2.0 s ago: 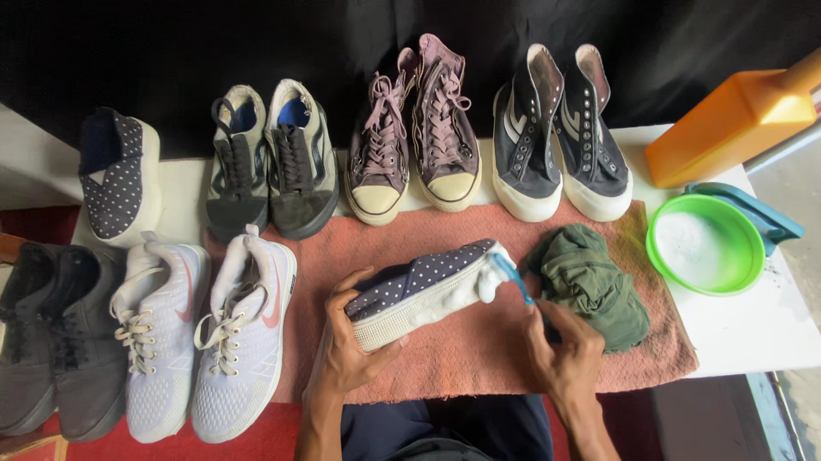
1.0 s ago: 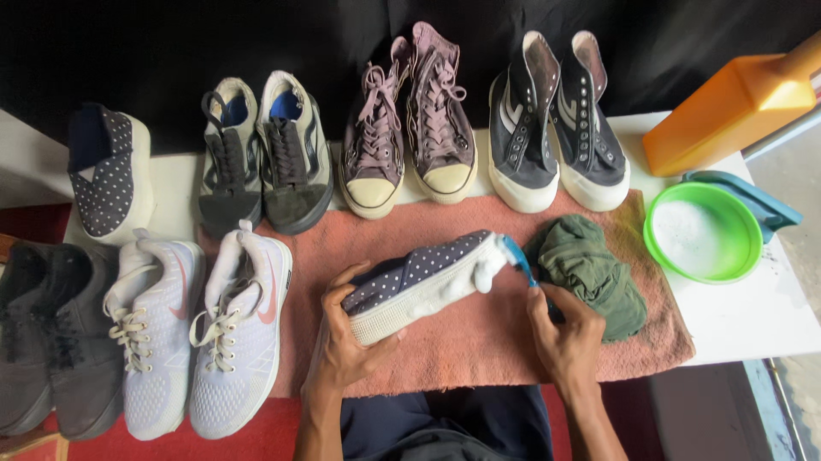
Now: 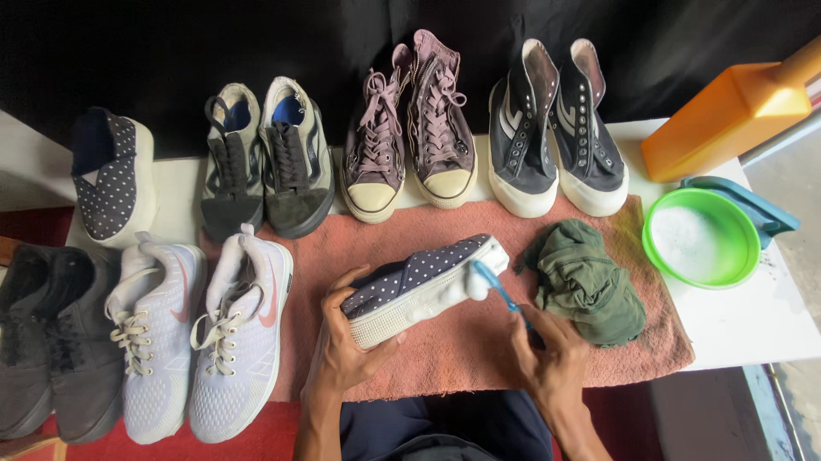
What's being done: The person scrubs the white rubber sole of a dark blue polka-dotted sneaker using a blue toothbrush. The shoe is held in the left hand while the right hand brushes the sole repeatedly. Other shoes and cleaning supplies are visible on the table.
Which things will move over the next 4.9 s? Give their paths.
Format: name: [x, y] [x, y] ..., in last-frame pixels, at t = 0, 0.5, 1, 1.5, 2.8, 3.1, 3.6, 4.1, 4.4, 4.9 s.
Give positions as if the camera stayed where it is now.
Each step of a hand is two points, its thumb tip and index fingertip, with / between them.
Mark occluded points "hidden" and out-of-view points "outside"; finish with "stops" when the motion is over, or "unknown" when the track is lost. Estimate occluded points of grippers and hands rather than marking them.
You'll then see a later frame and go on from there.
blue toothbrush: [507, 298] [525, 287] [526, 285] [510, 291] [517, 299] [515, 297] [494, 311] [491, 322] [493, 309] [492, 312]
right hand: [513, 318]/[516, 307] [530, 305]/[534, 302] [531, 302]/[535, 294] [517, 311]/[516, 304] [520, 316]/[524, 310] [518, 316]/[521, 309] [499, 331]/[499, 322] [498, 345]/[495, 334] [499, 330]/[499, 318] [498, 332]/[498, 324]

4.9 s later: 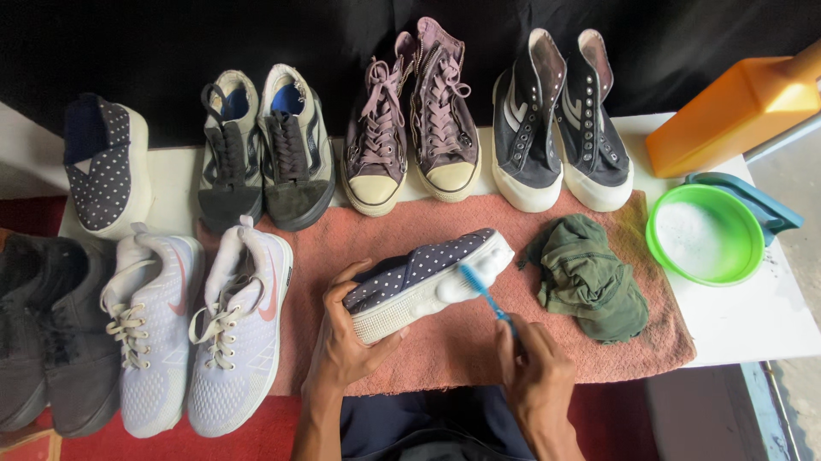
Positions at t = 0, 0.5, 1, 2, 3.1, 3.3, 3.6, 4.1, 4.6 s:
blue toothbrush: [495, 307] [469, 320] [525, 301] [483, 305] [468, 329] [492, 317] [487, 320] [461, 330] [477, 323]
right hand: [500, 328]/[500, 320] [475, 343]/[474, 333] [526, 324]/[508, 320] [487, 326]/[486, 319] [477, 349]/[474, 335] [492, 340]/[493, 327] [492, 344]/[496, 328] [468, 350]/[469, 336] [485, 340]/[485, 330]

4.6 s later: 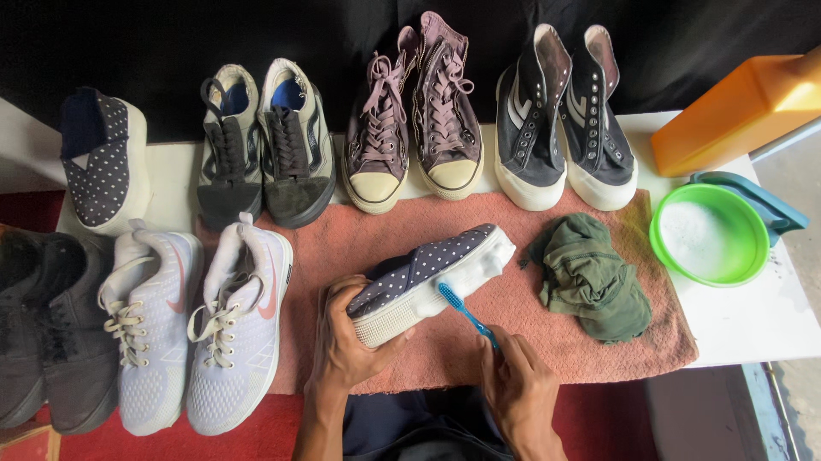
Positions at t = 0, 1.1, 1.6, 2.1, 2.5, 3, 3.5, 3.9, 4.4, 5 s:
blue toothbrush: [476, 323] [443, 337] [475, 318] [480, 316] [486, 315] [466, 321] [493, 314] [484, 317] [452, 335] [450, 342]
right hand: [484, 340]/[484, 330] [452, 354]/[454, 340] [482, 337]/[483, 324] [500, 326]/[499, 320] [497, 334]/[495, 319] [476, 341]/[472, 323] [496, 333]/[498, 319] [487, 339]/[489, 322] [460, 352]/[459, 341] [460, 363]/[463, 343]

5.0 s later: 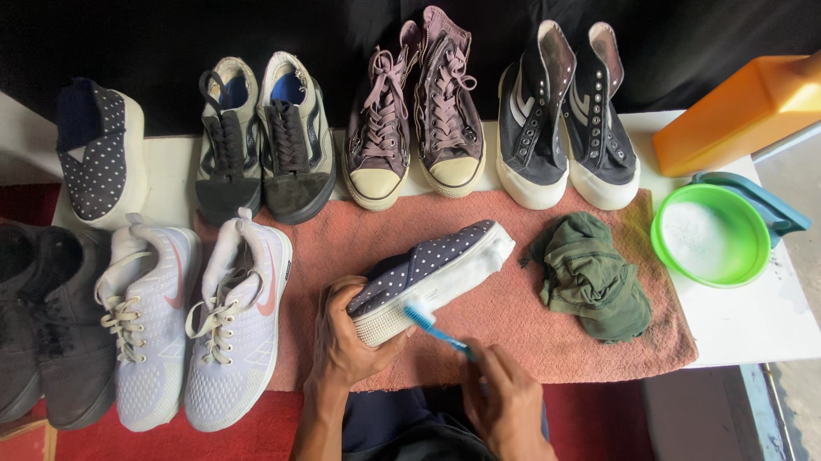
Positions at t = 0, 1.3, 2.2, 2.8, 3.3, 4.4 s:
blue toothbrush: [450, 341] [478, 315] [499, 301] [517, 281] stops
right hand: [460, 361]/[463, 342] [486, 336]/[483, 323] [506, 320]/[503, 312] [526, 298]/[522, 291] stops

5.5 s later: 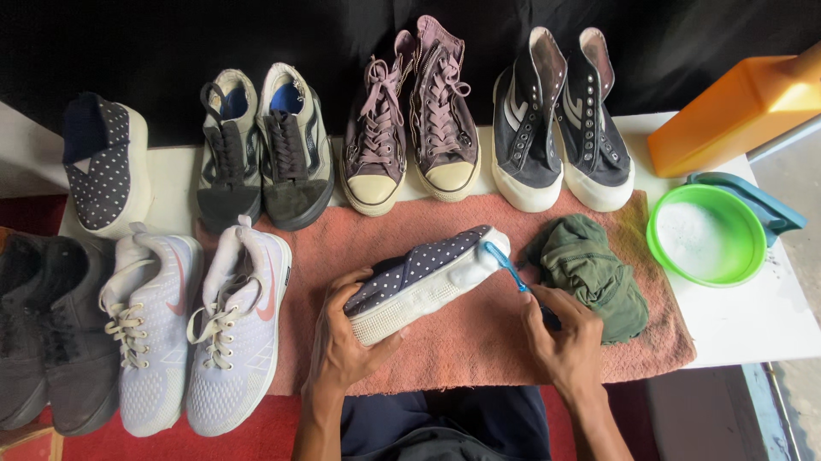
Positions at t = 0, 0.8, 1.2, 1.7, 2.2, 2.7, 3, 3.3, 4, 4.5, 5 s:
blue toothbrush: [518, 280] [522, 277] [527, 264] [528, 273] [523, 281] [528, 277] [527, 278] [518, 279] [532, 270] [528, 279] [515, 289]
right hand: [530, 294]/[528, 290] [529, 294]/[520, 292] [537, 276]/[548, 311] [534, 289]/[531, 287] [529, 298]/[531, 292] [534, 295]/[530, 293] [533, 296]/[527, 299] [528, 299]/[521, 299] [539, 285]/[534, 289] [533, 295]/[532, 292] [521, 307]/[522, 303]

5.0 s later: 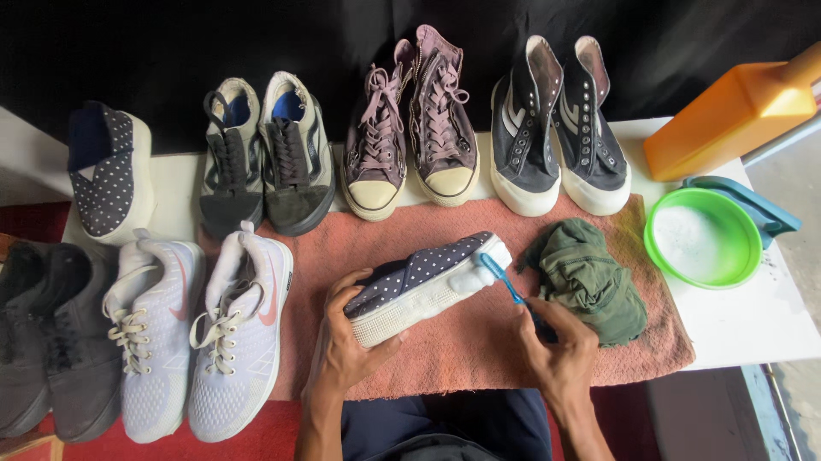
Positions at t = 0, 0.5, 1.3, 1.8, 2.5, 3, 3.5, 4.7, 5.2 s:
blue toothbrush: [514, 293] [546, 273] [527, 278] [527, 271] [517, 285] [528, 282] [530, 271] [532, 272] [528, 285]
right hand: [521, 311]/[521, 307] [553, 291]/[540, 291] [534, 292]/[530, 291] [534, 286]/[531, 289] [524, 302]/[523, 303] [535, 297]/[533, 294] [537, 288]/[534, 292] [539, 290]/[535, 296] [535, 302]/[532, 300]

